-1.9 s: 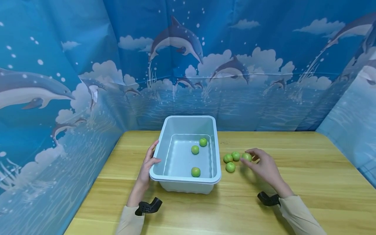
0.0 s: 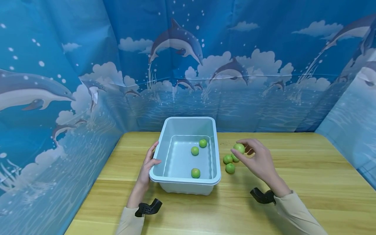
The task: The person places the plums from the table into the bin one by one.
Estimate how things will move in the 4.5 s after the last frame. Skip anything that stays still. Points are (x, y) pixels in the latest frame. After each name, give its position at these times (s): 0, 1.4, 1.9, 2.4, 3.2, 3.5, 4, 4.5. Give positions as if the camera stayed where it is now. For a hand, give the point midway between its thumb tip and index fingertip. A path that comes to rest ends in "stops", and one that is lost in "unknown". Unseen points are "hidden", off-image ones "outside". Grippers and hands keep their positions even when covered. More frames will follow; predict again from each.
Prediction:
green plum: (239, 149) (214, 151) (208, 153) (205, 155) (203, 153) stops
right hand: (241, 148) (215, 151) (210, 154) (207, 156) (218, 152) (226, 151) (233, 154) (233, 162)

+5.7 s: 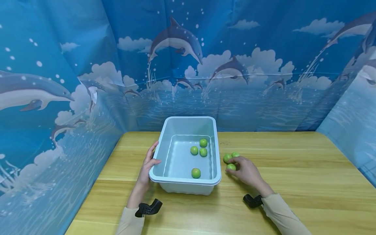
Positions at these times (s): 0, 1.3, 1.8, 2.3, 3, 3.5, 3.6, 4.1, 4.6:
green plum: (231, 168) (233, 171) (233, 172) (233, 171) (234, 168) (234, 165) (234, 164) (234, 162) (233, 158)
right hand: (234, 167) (234, 170) (234, 171) (235, 170) (235, 168) (235, 164) (235, 164) (235, 160) (235, 157)

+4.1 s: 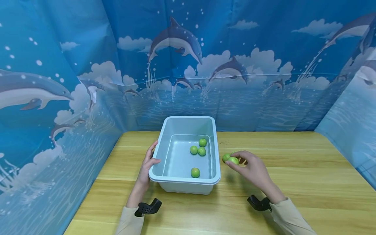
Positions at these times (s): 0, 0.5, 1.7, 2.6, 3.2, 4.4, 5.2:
green plum: (233, 161) (232, 158) (223, 154) (213, 154) (208, 155) (194, 177) (194, 177)
right hand: (234, 160) (234, 157) (225, 153) (213, 153) (209, 156) (208, 155) (222, 148)

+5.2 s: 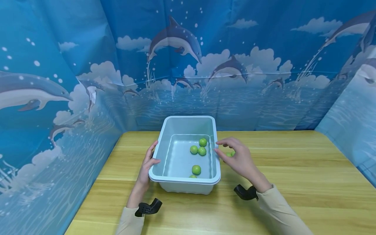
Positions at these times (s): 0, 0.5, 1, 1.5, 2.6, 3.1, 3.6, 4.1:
right hand: (222, 148) (236, 145) (238, 147) (239, 151) (241, 154) (243, 155) stops

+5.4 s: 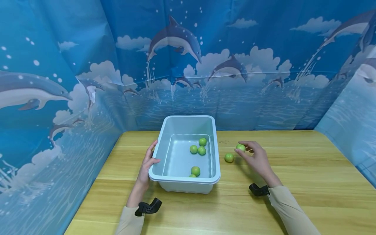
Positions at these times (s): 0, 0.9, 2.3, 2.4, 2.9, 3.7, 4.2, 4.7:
green plum: (240, 148) (237, 143) (218, 150) (217, 151) (212, 152) (205, 155) (204, 156) (199, 156)
right hand: (244, 147) (240, 142) (221, 152) (220, 152) (214, 153) (208, 157) stops

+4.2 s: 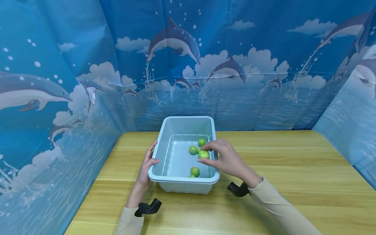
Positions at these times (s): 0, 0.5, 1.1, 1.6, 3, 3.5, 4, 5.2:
right hand: (206, 157) (207, 155) (220, 145) (228, 146) (233, 158) (233, 162) (231, 160) (231, 153)

